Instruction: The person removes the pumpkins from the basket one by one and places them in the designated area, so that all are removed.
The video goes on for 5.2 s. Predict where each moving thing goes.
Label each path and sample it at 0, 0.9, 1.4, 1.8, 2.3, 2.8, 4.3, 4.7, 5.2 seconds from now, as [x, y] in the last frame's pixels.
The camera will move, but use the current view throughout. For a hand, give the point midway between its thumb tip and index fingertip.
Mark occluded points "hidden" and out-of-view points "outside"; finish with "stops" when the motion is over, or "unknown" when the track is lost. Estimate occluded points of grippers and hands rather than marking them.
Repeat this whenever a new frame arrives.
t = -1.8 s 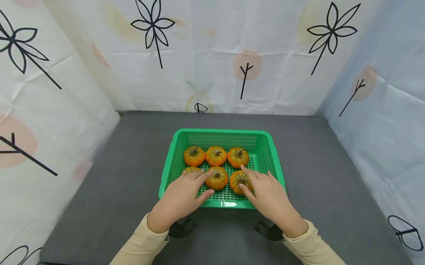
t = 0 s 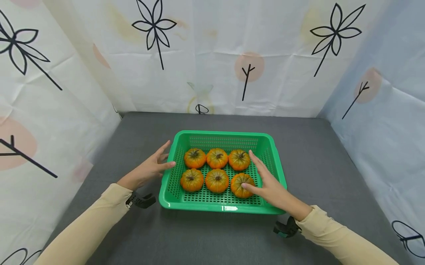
small orange pumpkin: [242, 185] [242, 185] [242, 185] [242, 186] [242, 187] [241, 192] [251, 186] [258, 175] [274, 156]
right hand: [245, 167] [238, 178] [237, 182] [237, 185] [236, 187] [237, 194] [245, 187] [254, 175] [272, 156]

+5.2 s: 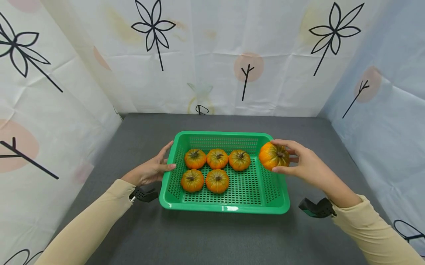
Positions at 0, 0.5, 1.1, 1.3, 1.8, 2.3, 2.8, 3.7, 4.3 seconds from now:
small orange pumpkin: [274, 156] [290, 146] [296, 149] [294, 152] [292, 158] stops
right hand: [272, 156] [289, 145] [296, 146] [294, 149] [290, 156] stops

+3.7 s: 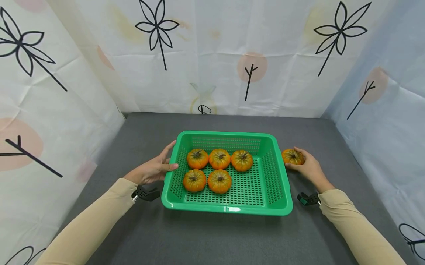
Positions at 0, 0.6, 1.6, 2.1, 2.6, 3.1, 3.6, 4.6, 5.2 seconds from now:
right hand: [290, 156] [291, 155] [301, 131] [266, 140] [230, 152] [216, 162] [214, 174] [215, 180] [216, 185]

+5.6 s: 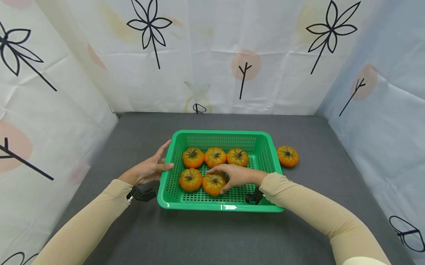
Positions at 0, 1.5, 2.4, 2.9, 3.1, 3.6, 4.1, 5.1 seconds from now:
small orange pumpkin: [214, 183] [218, 177] [247, 148] [273, 142] [280, 142] [296, 143] [308, 144] [312, 155]
right hand: [212, 184] [215, 177] [246, 149] [274, 141] [280, 140] [297, 141] [310, 140] [313, 152]

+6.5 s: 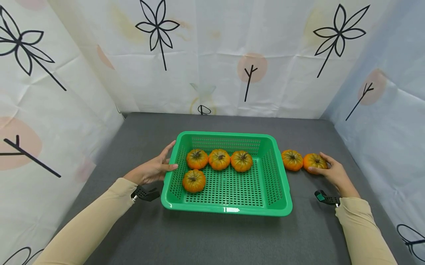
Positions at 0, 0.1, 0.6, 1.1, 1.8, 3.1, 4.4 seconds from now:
right hand: [315, 159] [315, 159] [315, 159] [315, 158] [316, 144] [243, 143] [196, 175]

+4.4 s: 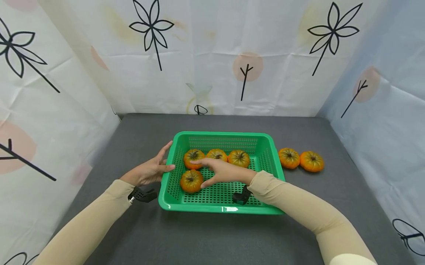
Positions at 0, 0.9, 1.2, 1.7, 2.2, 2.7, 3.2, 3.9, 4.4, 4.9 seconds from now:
small orange pumpkin: [192, 181] [191, 182] [191, 188] [190, 193] [190, 193] [195, 193] [197, 189] [206, 176] [218, 162] [235, 153]
right hand: [194, 175] [191, 182] [191, 188] [190, 192] [189, 193] [193, 193] [195, 189] [203, 176] [216, 164] [233, 153]

